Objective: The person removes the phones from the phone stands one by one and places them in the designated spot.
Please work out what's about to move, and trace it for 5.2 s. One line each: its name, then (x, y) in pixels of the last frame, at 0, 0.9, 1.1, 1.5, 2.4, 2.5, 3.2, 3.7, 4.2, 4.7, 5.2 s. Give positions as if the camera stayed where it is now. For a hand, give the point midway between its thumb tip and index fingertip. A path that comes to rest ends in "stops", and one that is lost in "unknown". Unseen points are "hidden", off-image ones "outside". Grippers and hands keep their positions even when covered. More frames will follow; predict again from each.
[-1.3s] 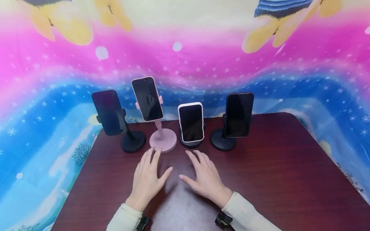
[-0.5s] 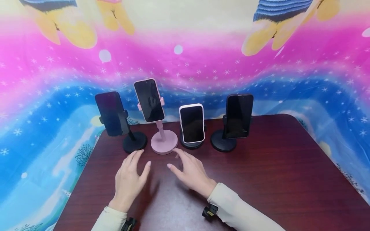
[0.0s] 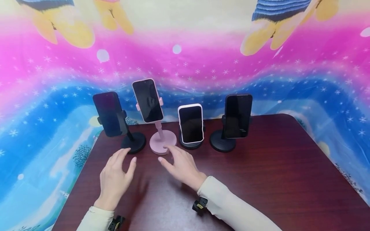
black smartphone: (110, 114) (110, 114) (110, 114) (110, 114) (110, 113) (109, 113) (112, 120) (112, 124) (118, 134) (132, 141) (147, 141)
black phone stand with round base: (129, 135) (129, 135) (129, 135) (129, 135) (129, 136) (129, 136) (130, 143) (131, 149) (136, 162) (148, 170) (158, 172)
left hand: (133, 154) (101, 137) (97, 132) (98, 123) (105, 112) (106, 113) (108, 119) (108, 124) (111, 134) (125, 142) (141, 142)
right hand: (163, 153) (143, 142) (137, 137) (130, 129) (126, 119) (125, 119) (126, 125) (128, 129) (135, 138) (150, 146) (165, 147)

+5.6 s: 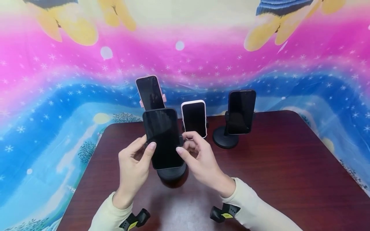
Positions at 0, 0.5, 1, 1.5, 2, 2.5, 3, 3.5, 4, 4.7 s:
black smartphone: (164, 139) (177, 139) (190, 137) (196, 135) (202, 135) (206, 138) (206, 141) stops
black phone stand with round base: (171, 169) (180, 170) (189, 169) (192, 167) (198, 166) (201, 168) stops
left hand: (157, 138) (171, 139) (183, 138) (190, 135) (196, 135) (201, 138) stops
right hand: (180, 144) (194, 146) (205, 144) (212, 141) (218, 141) (221, 144) (221, 147) (226, 140) (221, 127) (210, 123)

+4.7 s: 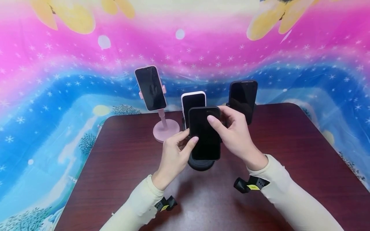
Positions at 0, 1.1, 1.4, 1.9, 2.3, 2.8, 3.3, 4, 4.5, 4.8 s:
right hand: (210, 115) (204, 120) (205, 120) (204, 120) (204, 120) (204, 120) (205, 118) (205, 116) stops

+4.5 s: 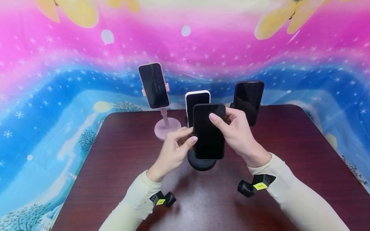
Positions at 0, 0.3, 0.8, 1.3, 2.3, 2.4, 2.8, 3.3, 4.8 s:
black smartphone: (209, 131) (209, 131) (209, 128) (209, 126) (210, 123) (210, 123) (209, 122) (209, 122) (210, 117)
black phone stand with round base: (202, 160) (202, 160) (203, 158) (203, 157) (202, 154) (202, 154) (202, 154) stops
right hand: (210, 115) (210, 114) (210, 110) (210, 107) (211, 105) (210, 105) (210, 104) (211, 104) (210, 97)

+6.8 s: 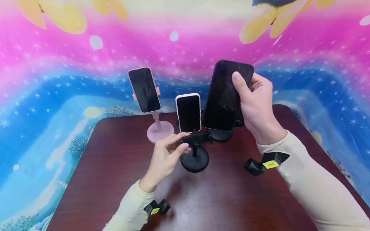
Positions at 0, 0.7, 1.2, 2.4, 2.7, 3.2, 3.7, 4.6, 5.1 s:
black smartphone: (227, 96) (233, 105) (237, 112) (240, 136) (242, 140) (245, 150) (249, 154) (255, 159) (258, 163)
black phone stand with round base: (195, 150) (194, 150) (194, 150) (184, 151) (176, 149) (167, 147) (155, 145) (140, 137) (134, 132)
left hand: (191, 140) (191, 140) (191, 139) (170, 135) (161, 132) (146, 129) (129, 126) (108, 119) (103, 112)
right hand: (233, 73) (238, 81) (241, 90) (242, 117) (245, 123) (248, 133) (251, 138) (257, 145) (260, 149)

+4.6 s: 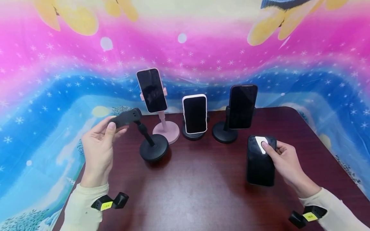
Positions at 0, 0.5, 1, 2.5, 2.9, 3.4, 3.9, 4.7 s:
black smartphone: (261, 160) (264, 165) (267, 168) (287, 178) (292, 180) (299, 182) (307, 185) (315, 185)
black phone stand with round base: (147, 137) (142, 131) (137, 130) (129, 119) stops
left hand: (117, 118) (112, 111) (110, 108) (110, 99) (111, 101) stops
right hand: (264, 147) (266, 150) (269, 155) (285, 164) (292, 168) (298, 171) (309, 173) (316, 172)

